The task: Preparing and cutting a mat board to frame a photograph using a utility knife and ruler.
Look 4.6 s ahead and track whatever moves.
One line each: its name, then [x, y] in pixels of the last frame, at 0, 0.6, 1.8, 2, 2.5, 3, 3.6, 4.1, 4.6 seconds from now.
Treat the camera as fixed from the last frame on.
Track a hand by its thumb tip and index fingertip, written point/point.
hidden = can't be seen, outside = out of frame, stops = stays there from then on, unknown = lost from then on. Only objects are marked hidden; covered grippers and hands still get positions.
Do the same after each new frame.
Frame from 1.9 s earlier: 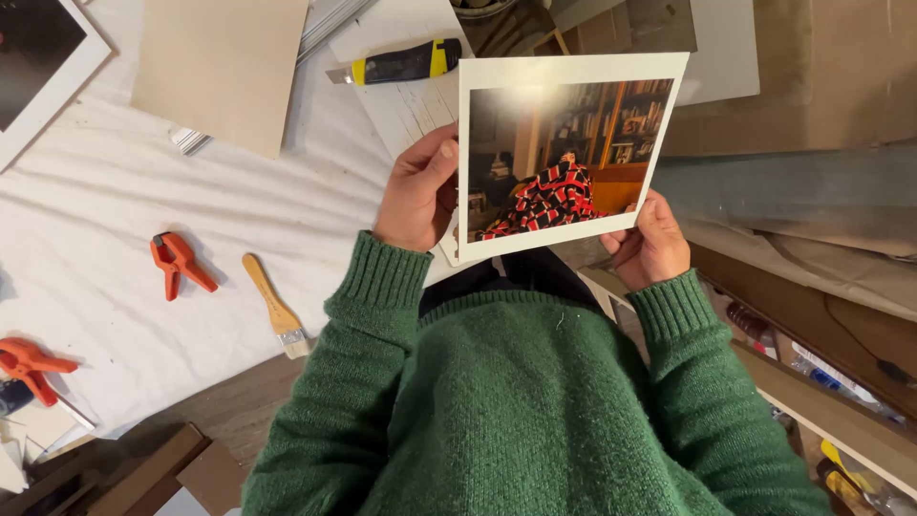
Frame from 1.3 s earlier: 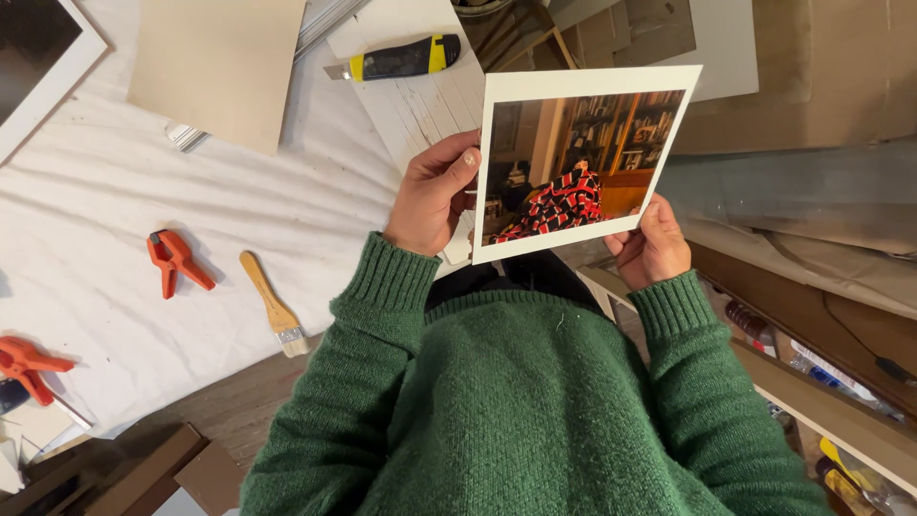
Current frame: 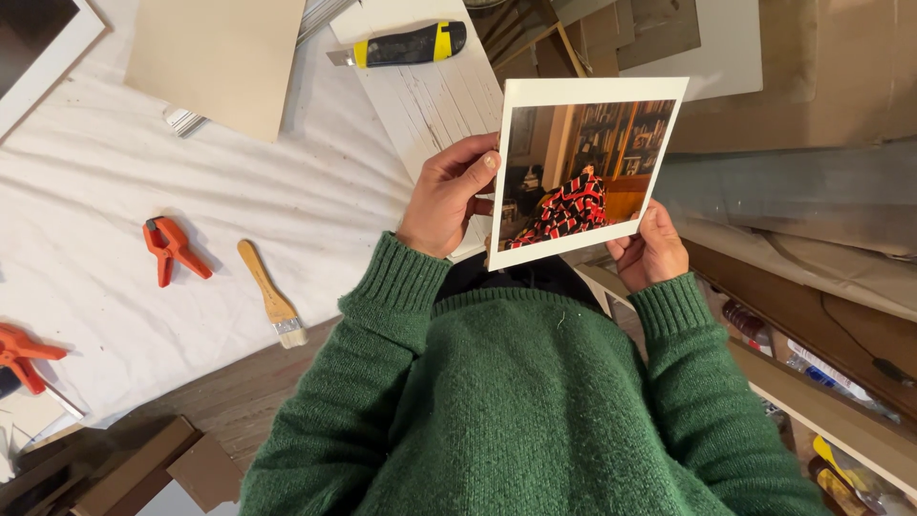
left hand: [491, 157]/[508, 140] [487, 152]/[504, 140] [491, 157]/[508, 140] [493, 157]/[507, 143] [490, 155]/[506, 139] [482, 153]/[499, 141] [478, 152]/[495, 141] [488, 155]/[505, 141] [470, 148]/[488, 135]
right hand: [653, 208]/[637, 198] [659, 211]/[642, 201] [656, 211]/[641, 202] [656, 211]/[641, 202] [660, 212]/[645, 207] [663, 211]/[645, 202] [665, 214]/[649, 206] [665, 213]/[648, 204] [667, 213]/[652, 210]

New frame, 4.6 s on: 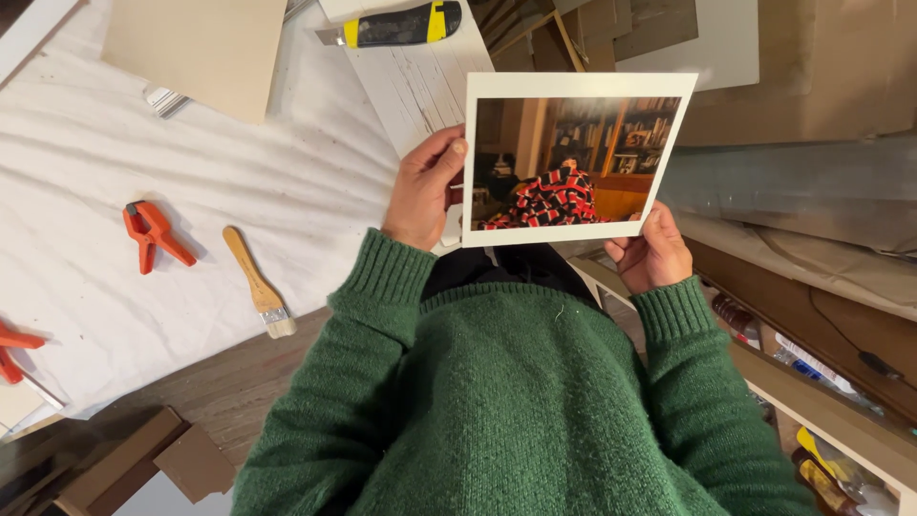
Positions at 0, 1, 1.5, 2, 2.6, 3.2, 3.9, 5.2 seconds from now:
photo print of red patterned blanket: [570, 161] [537, 160] [510, 166] [308, 270] [48, 297] outside outside outside
mounted dark photo of lanterns: [14, 17] [14, 17] [14, 17] [14, 17] [14, 17] [14, 17] [14, 17] outside
left hand: [461, 144]/[478, 131] [432, 141]/[450, 128] [415, 147]/[433, 129] [302, 251]/[314, 229] [157, 276]/[176, 258] outside outside outside
right hand: [656, 212]/[641, 209] [644, 209]/[629, 206] [641, 199]/[625, 195] [544, 192]/[517, 199] [342, 147]/[326, 157] [349, 180]/[338, 194] [307, 207]/[299, 224] outside

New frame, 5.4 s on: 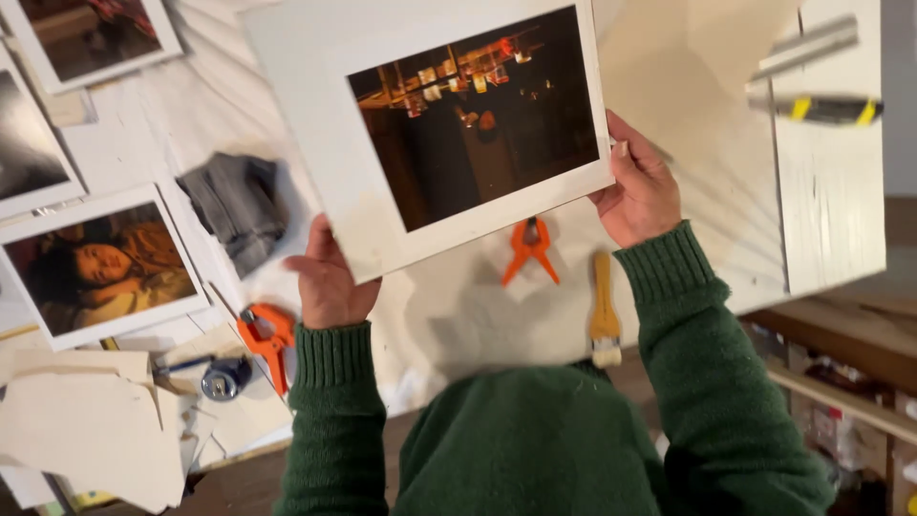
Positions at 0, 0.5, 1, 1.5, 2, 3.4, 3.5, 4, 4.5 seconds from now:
mounted dark photo of lanterns: [458, 122] [511, 286] [576, 361] [581, 360] [616, 323] [590, 314] [594, 319] stops
wooden-handled flat brush: [605, 311] [605, 311] [685, 328] [790, 349] outside outside outside [901, 467] [870, 470]
left hand: [330, 226]/[356, 209] [393, 355]/[415, 315] [447, 475]/[455, 403] [443, 416]/[465, 362] [475, 355]/[499, 323] [438, 352]/[483, 325] [441, 356]/[486, 328] [454, 360]/[489, 333] [460, 364]/[490, 332]
right hand: [614, 146]/[599, 114] [630, 290]/[610, 274] [658, 261]/[640, 249] [750, 272]/[735, 260] outside outside outside [913, 463]/[895, 432] [853, 451]/[852, 429]

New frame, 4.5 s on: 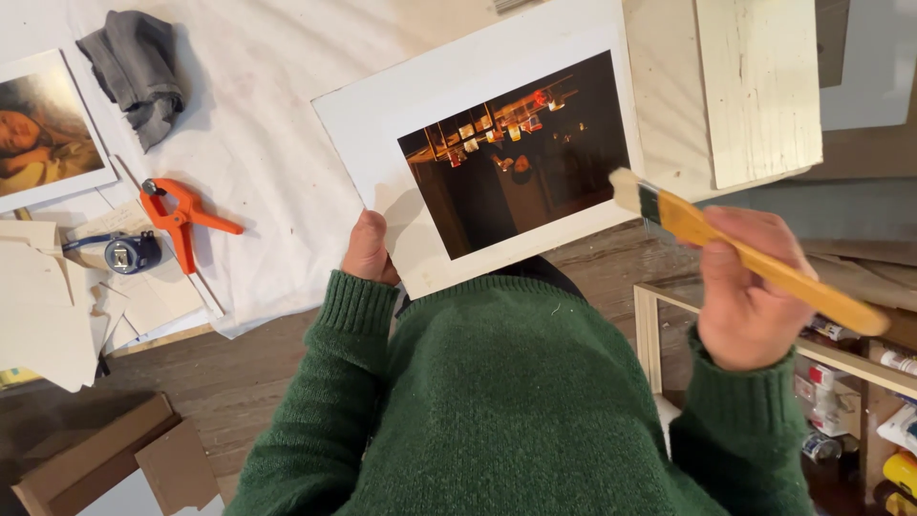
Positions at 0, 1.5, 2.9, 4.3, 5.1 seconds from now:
mounted dark photo of lanterns: [502, 151] [497, 136] [533, 150] [519, 163] [544, 158]
wooden-handled flat brush: [731, 247] [625, 277] [566, 279] [686, 200] [575, 241]
left hand: [366, 213]/[409, 196] [356, 230]/[393, 198] [386, 248]/[422, 212] [393, 255]/[423, 218] [428, 246]/[438, 214]
right hand: [720, 235]/[724, 218] [579, 280]/[584, 264] [572, 253]/[562, 221] [646, 167]/[635, 157] [533, 269]/[506, 235]

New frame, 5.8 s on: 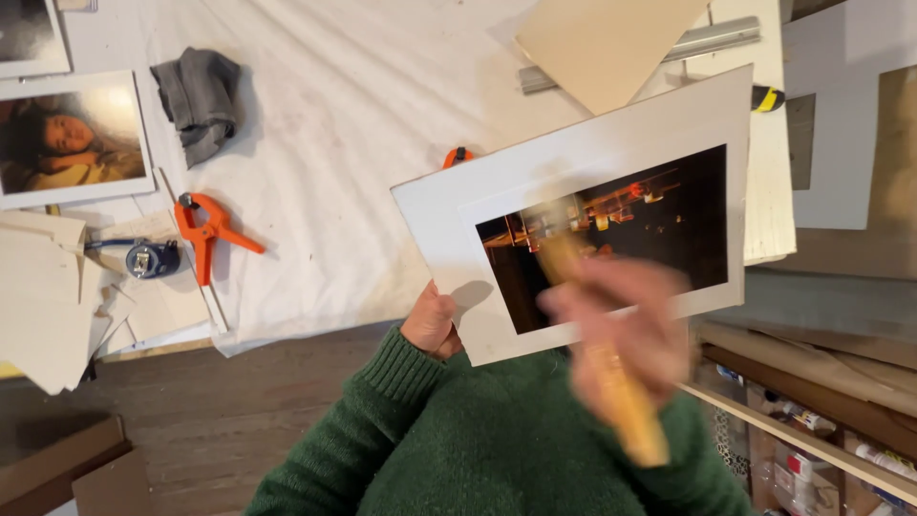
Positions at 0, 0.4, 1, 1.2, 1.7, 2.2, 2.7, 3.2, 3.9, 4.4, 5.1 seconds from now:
mounted dark photo of lanterns: [593, 229] [580, 209] [577, 202] [580, 209] [579, 212] [569, 193] [574, 178] [582, 193] [561, 197] [445, 134] [394, 53]
wooden-handled flat brush: [590, 315] [672, 319] [619, 376] [579, 372] [619, 398] [712, 362] [577, 425] [592, 389] [686, 373] [592, 269] hidden
left hand: [467, 287]/[484, 263] [420, 285]/[479, 262] [401, 285]/[467, 255] [406, 290]/[472, 259] [403, 287]/[474, 261] [403, 269]/[479, 245] [403, 260]/[475, 239] [413, 267]/[484, 241] [401, 266]/[468, 248] [309, 219]/[371, 202] [251, 146]/[310, 130]
right hand: [574, 306]/[567, 291] [621, 308]/[637, 306] [592, 352]/[589, 332] [556, 333]/[553, 318] [586, 381]/[577, 369] [656, 333]/[659, 318] [541, 399]/[534, 389] [548, 374]/[545, 357] [674, 386]/[672, 372] [603, 261]/[585, 254] [484, 124]/[480, 122]

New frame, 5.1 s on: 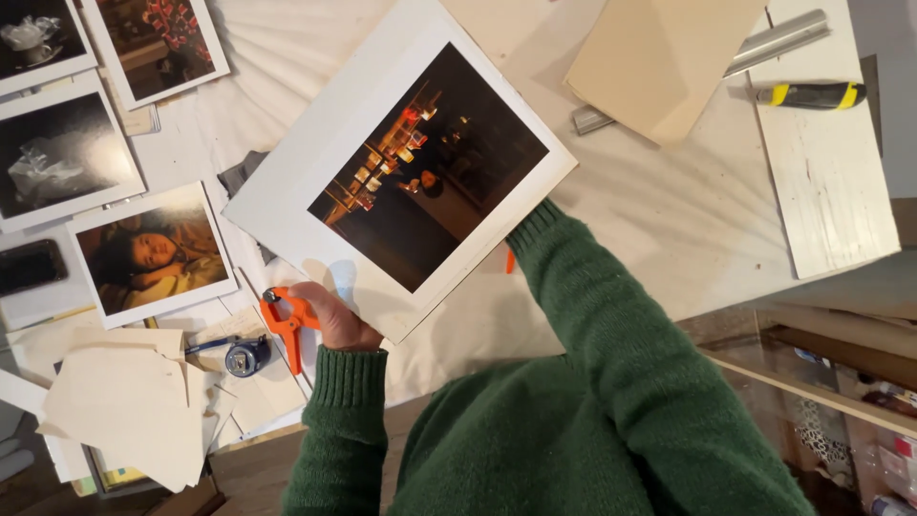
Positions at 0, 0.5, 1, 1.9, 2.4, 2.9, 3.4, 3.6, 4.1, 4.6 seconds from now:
mounted dark photo of lanterns: [413, 166] [435, 156] [484, 191] [601, 229] [622, 224] [585, 257] stops
small orange spring clamp: [512, 261] [529, 238] [484, 230] [379, 213] stops
beige mat board sheets: [662, 54] [662, 54] [662, 54] [657, 40] [749, 66] [804, 115] [794, 137] [792, 142] [796, 141] [712, 157]
left hand: [289, 286]/[342, 241] [302, 286]/[322, 266] [313, 309]/[369, 265] [443, 296]/[472, 280] [452, 271]/[463, 257] [442, 261]/[464, 248] [448, 263]/[461, 252] [448, 262]/[462, 252] [447, 260]/[463, 250] [553, 267]/[545, 227]
right hand: [515, 184]/[510, 180] [543, 230]/[558, 215] [668, 165]/[660, 171] [669, 91]/[669, 87] [734, 146]/[737, 137] [751, 209]/[759, 204] [744, 214]/[751, 207] [742, 212]/[750, 207] [746, 209]/[754, 203] [668, 256]/[680, 238]

